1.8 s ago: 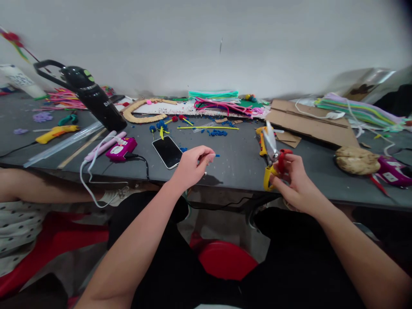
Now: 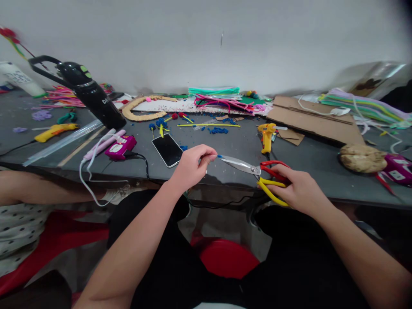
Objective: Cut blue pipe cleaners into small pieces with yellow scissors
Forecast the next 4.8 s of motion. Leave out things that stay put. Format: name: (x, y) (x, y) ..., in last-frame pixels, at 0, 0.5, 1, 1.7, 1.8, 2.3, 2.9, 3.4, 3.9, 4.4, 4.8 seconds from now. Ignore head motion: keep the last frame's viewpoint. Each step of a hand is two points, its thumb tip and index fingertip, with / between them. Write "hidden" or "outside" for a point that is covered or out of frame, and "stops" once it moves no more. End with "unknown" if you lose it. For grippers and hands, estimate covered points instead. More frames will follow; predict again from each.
right hand: (267, 185)/(270, 177) (266, 185)/(272, 177) (264, 186)/(272, 177) (265, 185)/(269, 179) (265, 185)/(269, 178) (266, 185)/(269, 179) (267, 187)/(272, 185) (266, 190)/(275, 192) (264, 192)/(271, 191) (268, 185)/(266, 178) (263, 187)/(265, 181)

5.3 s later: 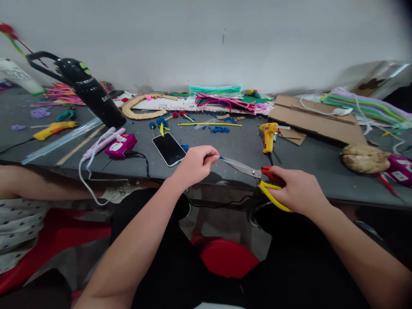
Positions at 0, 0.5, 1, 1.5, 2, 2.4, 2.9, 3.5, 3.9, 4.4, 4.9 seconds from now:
right hand: (263, 186)/(269, 178) (266, 186)/(268, 178) (267, 185)/(268, 177) (266, 187)/(270, 181) (267, 187)/(268, 182) (267, 187)/(270, 183) (265, 188)/(270, 185) (267, 187)/(266, 182) (266, 188)/(270, 185) (267, 189)/(275, 188) (266, 190)/(272, 189)

